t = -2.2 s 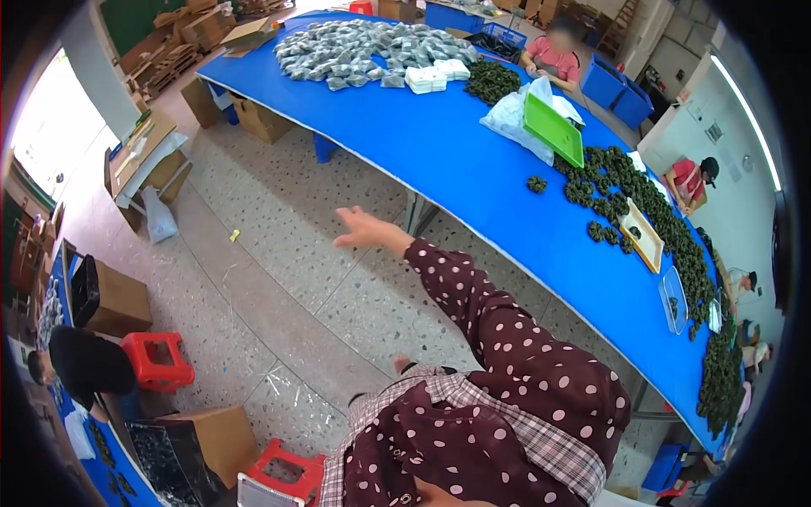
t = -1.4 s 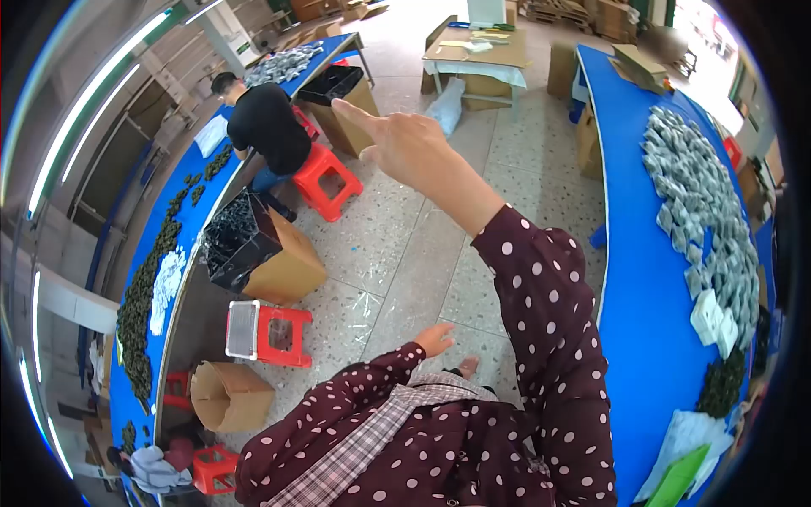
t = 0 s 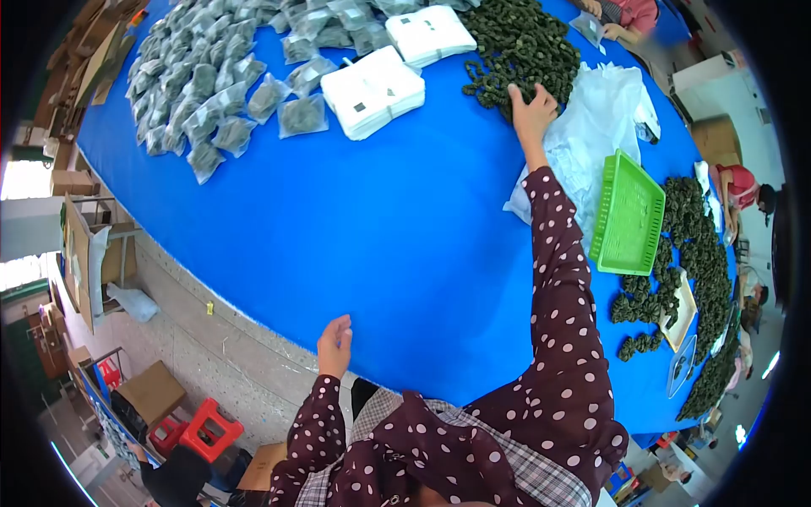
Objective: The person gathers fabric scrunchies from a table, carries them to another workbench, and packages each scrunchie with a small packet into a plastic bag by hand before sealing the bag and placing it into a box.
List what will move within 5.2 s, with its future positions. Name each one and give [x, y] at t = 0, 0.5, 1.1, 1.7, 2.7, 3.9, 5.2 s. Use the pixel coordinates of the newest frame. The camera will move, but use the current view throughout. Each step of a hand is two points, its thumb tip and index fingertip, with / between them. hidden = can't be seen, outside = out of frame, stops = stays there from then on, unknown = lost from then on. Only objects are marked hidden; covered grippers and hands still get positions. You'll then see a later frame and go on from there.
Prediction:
bunch of thin dark green scrunchies: [509, 91] [511, 99] [503, 116] [430, 234] [425, 259] [367, 316] outside
left hand: [349, 334]/[348, 318] [463, 157]/[458, 131] [507, 109]/[493, 90] [428, 262]/[409, 238] [377, 266]/[356, 245] [342, 305]/[326, 281] outside
right hand: [508, 88]/[536, 83] [523, 71]/[543, 74] [506, 93]/[515, 89] [422, 233]/[432, 217] [505, 107]/[505, 89] [355, 282]/[342, 266] outside

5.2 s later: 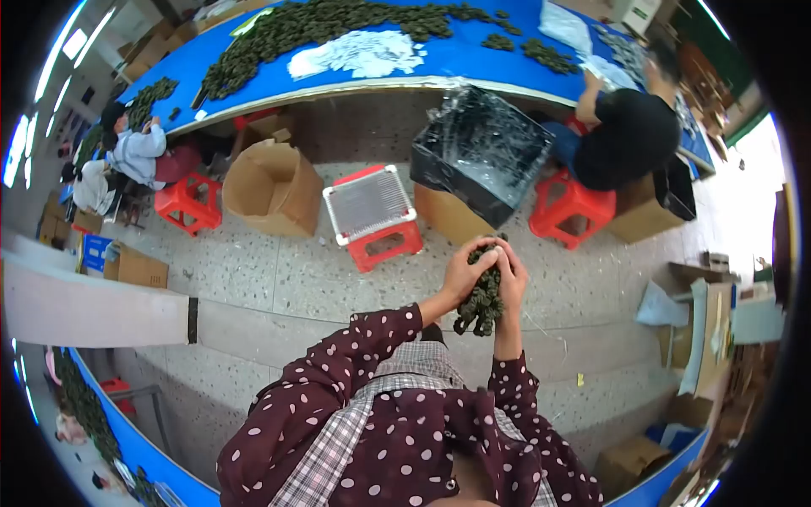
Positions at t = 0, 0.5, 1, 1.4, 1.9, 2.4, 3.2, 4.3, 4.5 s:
bunch of thin dark green scrunchies: [482, 292] [373, 162] [307, 95] [333, 60] [340, 58] stops
left hand: [492, 255]/[494, 244] [363, 126]/[368, 123] [300, 67]/[306, 67] [325, 41]/[329, 41] [326, 54]/[326, 49] [290, 99]/[287, 88] [301, 235]/[308, 229] [439, 470]/[447, 466] outside
right hand: [497, 254]/[493, 243] [371, 124]/[371, 123] [307, 67]/[309, 69] [327, 37]/[328, 39] [346, 50]/[352, 42] [332, 113]/[344, 104] [317, 352]/[332, 363] outside outside

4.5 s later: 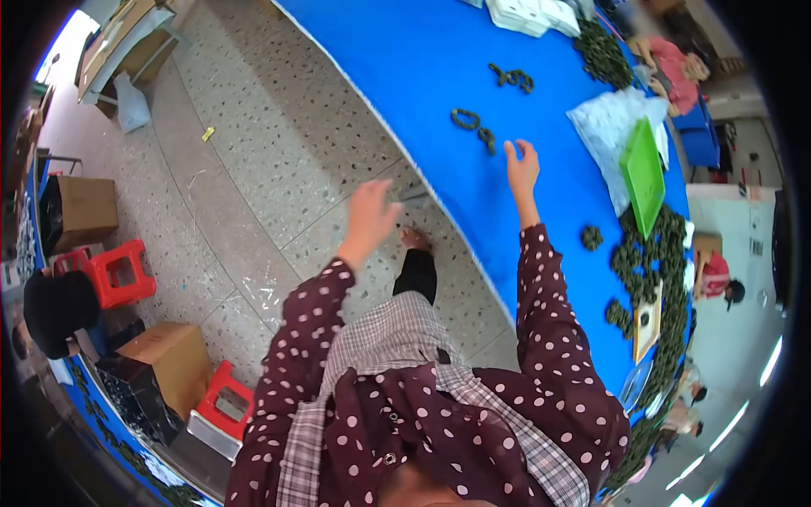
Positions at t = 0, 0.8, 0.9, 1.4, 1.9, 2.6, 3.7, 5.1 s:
small clump of thin green scrunchies: [512, 79] [272, 99] [122, 198] [149, 455] [232, 491] [228, 501] hidden hidden
pair of thin green scrunchies: [473, 127] [392, 211] [351, 266] [331, 454] [235, 484] [230, 496] hidden hidden
left hand: [395, 207]/[390, 182] [398, 216]/[392, 207] [362, 270]/[352, 263] [320, 461]/[319, 455] [232, 483]/[234, 480] outside outside outside
right hand: [506, 144]/[517, 141] [279, 105]/[258, 97] [130, 202]/[103, 201] [152, 459]/[146, 457] [233, 493]/[233, 490] [229, 502]/[227, 500] [192, 499]/[189, 500] outside

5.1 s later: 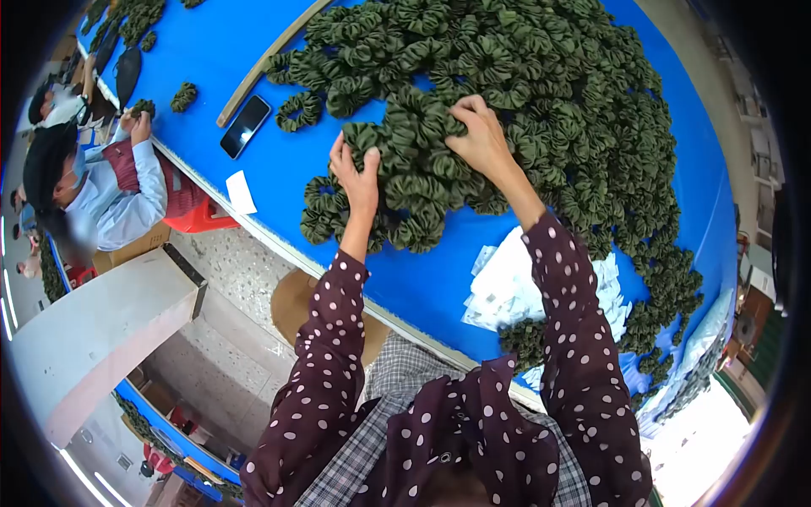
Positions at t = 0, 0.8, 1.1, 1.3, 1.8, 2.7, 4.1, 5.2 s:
bunch of thin dark green scrunchies: [525, 342] [525, 342] [525, 342] [525, 342] [525, 342] [525, 342] [525, 342] [561, 340]
red plastic stool with gray seat pad: hidden hidden hidden [447, 396] [393, 402] hidden hidden hidden
bunch of large dark green scrunchies: [408, 158] [404, 190] stops
left hand: [375, 149]/[348, 134] [471, 248]/[445, 215] [463, 281]/[451, 259] [471, 315]/[475, 298] [482, 326]/[495, 311] [484, 333]/[489, 311] [480, 329]/[487, 318] [517, 302]/[526, 299]
right hand: [451, 139]/[447, 116] [550, 299]/[570, 276] [493, 395]/[496, 386] [459, 407]/[461, 405] [460, 377]/[460, 378] [468, 323]/[469, 320] [539, 363]/[556, 362] [514, 341]/[521, 334]

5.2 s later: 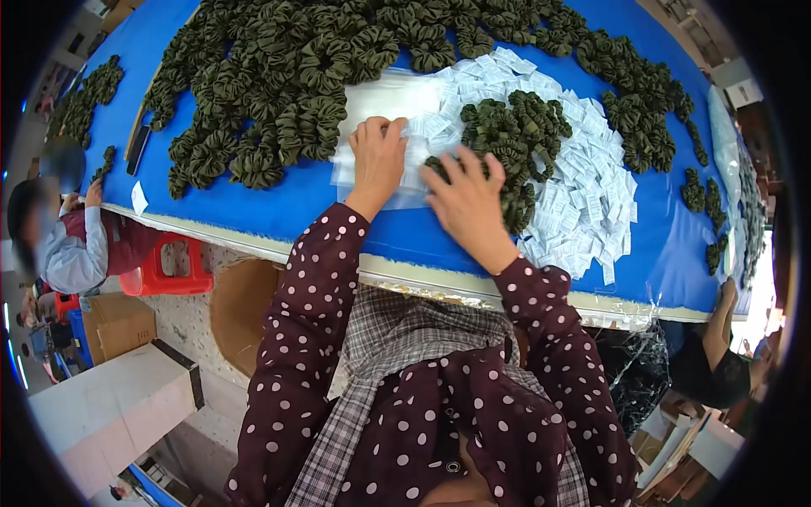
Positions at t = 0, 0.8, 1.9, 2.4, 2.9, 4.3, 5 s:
bunch of thin dark green scrunchies: [507, 150] [510, 172] stops
small white packet: hidden [394, 131] [419, 223] [422, 215] [384, 229] [450, 182] [430, 224]
thin dark green scrunchie: hidden hidden [432, 225] [430, 217] [396, 230] hidden hidden
large dark green scrunchie: hidden [318, 133] [318, 133] [312, 127] [383, 217] [450, 181] [427, 221]
clear plastic bag: hidden hidden hidden hidden hidden [372, 212] [349, 222]
left hand: [403, 142]/[404, 124] [405, 136]/[402, 133] [414, 230]/[411, 228] [330, 142]/[318, 118] [364, 221]/[365, 195] [369, 243]/[379, 223] [388, 225]/[384, 220]
right hand: [436, 194]/[430, 168] [545, 222]/[547, 214] [423, 229]/[417, 205] [422, 205]/[418, 186] [394, 222]/[389, 187] [448, 178]/[452, 154] [437, 219]/[442, 198]

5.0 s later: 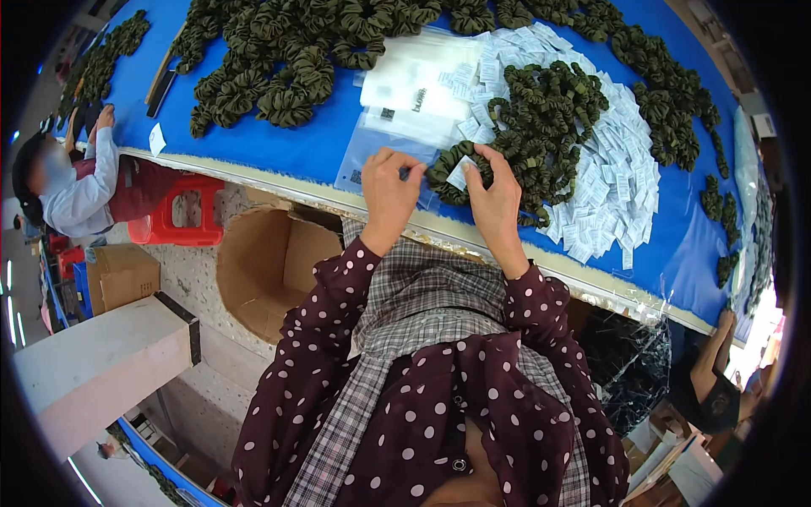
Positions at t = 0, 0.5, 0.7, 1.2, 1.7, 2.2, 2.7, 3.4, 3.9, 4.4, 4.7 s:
small white packet: [461, 174] [434, 193] [434, 195] [439, 186] [456, 173] [443, 183] hidden hidden hidden hidden hidden
large dark green scrunchie: [457, 174] [434, 196] [434, 198] [443, 195] [455, 188] [453, 191] [456, 192] [450, 187] [448, 124] [447, 178] [442, 179]
clear plastic bag: [378, 165] [377, 165] [376, 167] [405, 145] [421, 140] [419, 140] [411, 158] [417, 165] [453, 126] [449, 185] [440, 189]
left hand: [417, 172]/[413, 167] [420, 171]/[419, 165] [419, 177]/[416, 168] [403, 183]/[401, 162] [419, 193]/[418, 168] [415, 189]/[411, 161] [426, 202]/[425, 175] [420, 200]/[419, 172] [415, 133]/[411, 104] [432, 226]/[418, 187] [431, 226]/[409, 184]
right hand: [469, 170]/[476, 150] [440, 184]/[445, 138] [437, 190]/[441, 143] [446, 182]/[454, 147] [462, 169]/[475, 143] [458, 181]/[474, 155] [456, 166]/[482, 150] [462, 172]/[483, 148] [475, 130]/[491, 109] [476, 219]/[495, 200] [448, 201]/[463, 153]

